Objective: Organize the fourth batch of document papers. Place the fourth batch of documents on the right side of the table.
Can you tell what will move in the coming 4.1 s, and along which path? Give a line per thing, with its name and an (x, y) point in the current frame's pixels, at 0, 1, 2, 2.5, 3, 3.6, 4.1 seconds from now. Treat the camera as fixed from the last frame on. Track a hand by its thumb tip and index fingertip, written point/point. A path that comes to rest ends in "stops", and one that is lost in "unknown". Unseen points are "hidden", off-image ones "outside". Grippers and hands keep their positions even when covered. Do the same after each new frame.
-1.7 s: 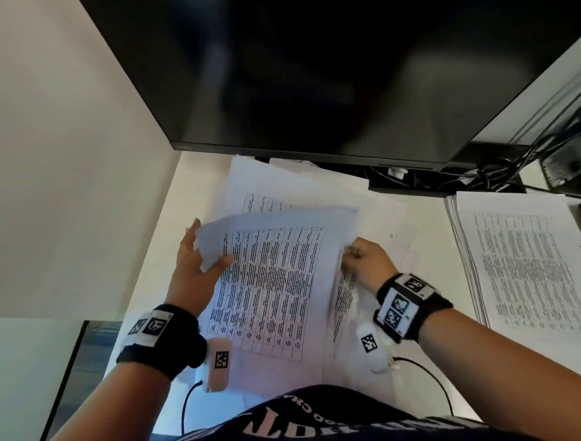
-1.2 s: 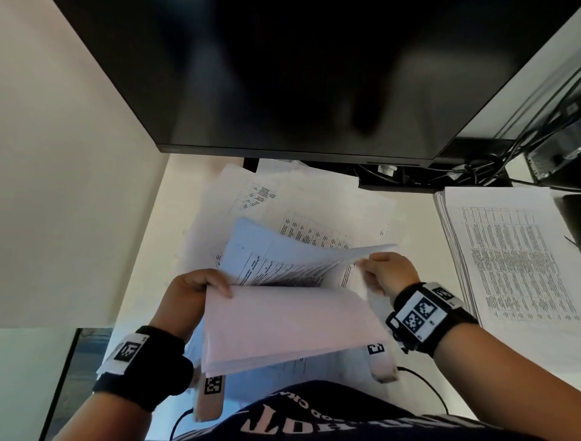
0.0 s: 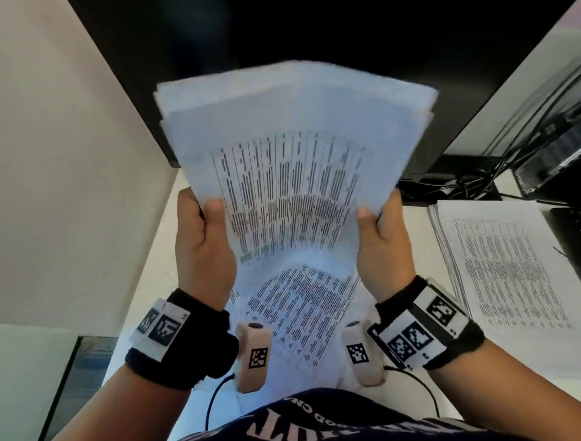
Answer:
batch of printed papers: (292, 186) (334, 182) hidden hidden (507, 269) stops
batch of printed papers: (298, 309) (298, 309) (298, 309) (298, 309) (298, 309) (322, 296) (299, 299)
left hand: (212, 200)/(219, 200) (271, 224)/(260, 194) unknown
right hand: (360, 205)/(364, 179) (399, 222)/(404, 200) unknown

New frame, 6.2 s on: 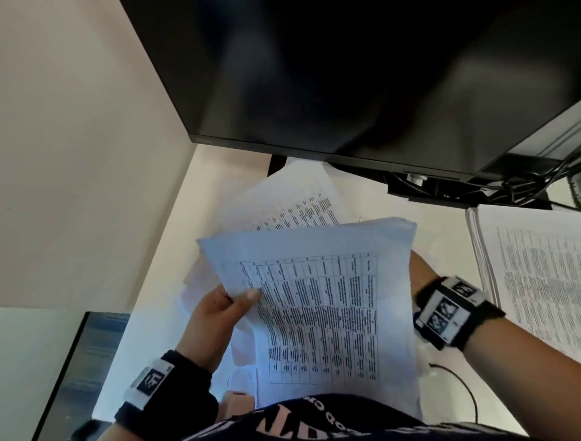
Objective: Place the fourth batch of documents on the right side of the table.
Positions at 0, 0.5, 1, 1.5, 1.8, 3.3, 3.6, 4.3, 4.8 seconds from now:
batch of printed papers: (318, 314) (306, 304) (309, 311) (289, 297) (299, 295) hidden (269, 314) (302, 301) (319, 269)
left hand: (262, 287)/(266, 281) (274, 287)/(271, 286) (273, 303)/(274, 302) (238, 257)/(241, 254) (258, 248)/(259, 250) unknown
right hand: (374, 261)/(373, 262) (379, 315)/(364, 291) (393, 246)/(401, 257) (408, 241)/(413, 246) (394, 239)/(401, 239) (388, 240)/(406, 227) (403, 235)/(405, 236) (414, 229)/(416, 236) (406, 233)/(396, 229)

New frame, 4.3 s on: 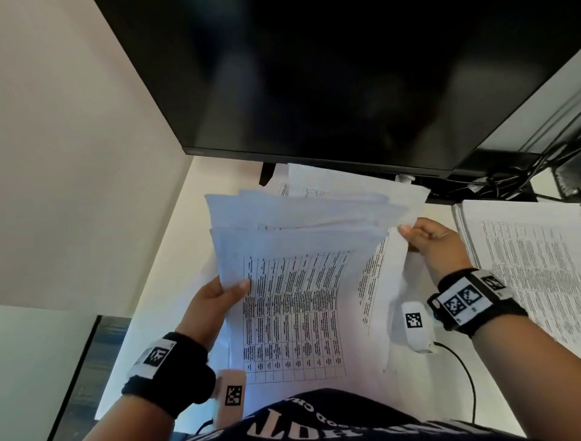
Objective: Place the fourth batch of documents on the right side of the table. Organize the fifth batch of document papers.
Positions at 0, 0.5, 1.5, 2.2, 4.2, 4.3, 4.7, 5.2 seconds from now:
batch of printed papers: (295, 300) (308, 265) (329, 196) (343, 209) (537, 280) stops
batch of printed papers: hidden hidden (291, 277) (291, 277) (291, 277) (291, 277) (296, 278) (276, 285)
left hand: (258, 283)/(255, 273) (249, 234)/(241, 223) (249, 223)/(253, 209) (298, 226)/(294, 204) unknown
right hand: (395, 224)/(399, 230) (383, 226)/(375, 224) (414, 226)/(418, 206) (429, 246)/(432, 218) unknown

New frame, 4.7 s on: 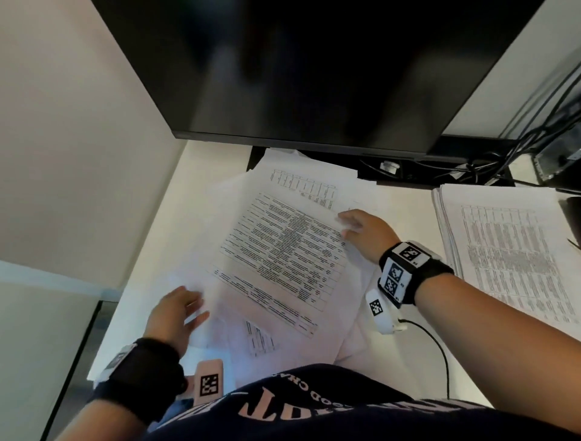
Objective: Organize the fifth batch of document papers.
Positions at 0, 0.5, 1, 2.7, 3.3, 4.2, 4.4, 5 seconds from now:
batch of printed papers: (281, 259) (263, 267) (266, 278) (275, 286) (279, 260) (257, 265) (264, 236) (302, 183)
left hand: (192, 300)/(193, 287) (219, 256)/(216, 254) (214, 266)/(217, 260) (221, 255)/(216, 235) (225, 232)/(230, 221) (200, 251)/(208, 245) (209, 224)/(215, 221) (226, 165)/(230, 146)
right hand: (345, 231)/(338, 216) (312, 255)/(310, 252) (342, 238)/(337, 245) (366, 238)/(374, 236) (344, 240)/(342, 241) (332, 232)/(326, 225) (335, 237)/(329, 226) (355, 185)/(357, 165)

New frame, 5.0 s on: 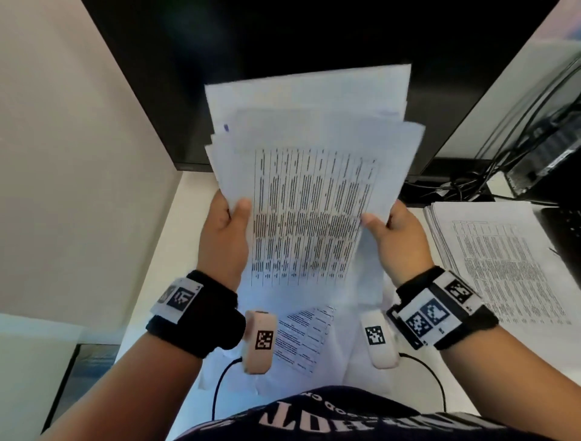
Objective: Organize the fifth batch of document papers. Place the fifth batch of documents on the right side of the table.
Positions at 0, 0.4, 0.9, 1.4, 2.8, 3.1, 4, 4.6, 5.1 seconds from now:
batch of printed papers: (309, 209) (308, 205) (314, 199) (308, 192) hidden hidden (500, 259) stops
batch of printed papers marked HR: (301, 338) (301, 338) (301, 338) (301, 338) (301, 338) (301, 338) (301, 338) (299, 302) (285, 275)
left hand: (244, 198)/(245, 179) (251, 202)/(235, 182) (254, 209)/(242, 194) (269, 208)/(247, 181) unknown
right hand: (366, 210)/(365, 191) (362, 225)/(374, 208) (365, 215)/(376, 194) (370, 178)/(376, 161) unknown

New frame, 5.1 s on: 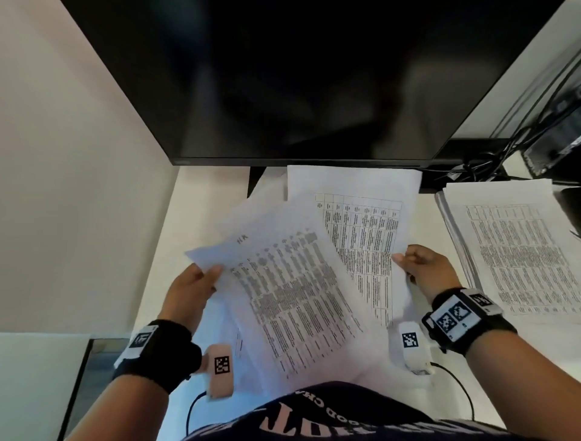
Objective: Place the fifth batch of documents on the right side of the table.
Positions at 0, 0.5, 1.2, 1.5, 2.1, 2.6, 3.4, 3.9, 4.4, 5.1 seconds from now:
batch of printed papers marked HR: (295, 296) (334, 303) (325, 299) (288, 289) (287, 303) (293, 276) (312, 303) (296, 286) (293, 305) (291, 301)
left hand: (221, 266)/(226, 267) (275, 257)/(279, 254) (270, 263)/(272, 252) (222, 252)/(213, 244) (235, 244)/(238, 241) (217, 240)/(223, 237) (279, 305)/(274, 294) (263, 285)/(254, 274) (256, 326)/(258, 319) (260, 309)/(253, 296)
right hand: (392, 254)/(402, 263) (388, 253)/(384, 252) (384, 200)/(380, 211) (462, 168)/(452, 169) (391, 167)/(389, 177) (369, 179)/(371, 195) (373, 253)/(373, 263) (345, 260)/(337, 261) (322, 236)/(332, 208) (341, 241)/(330, 234)

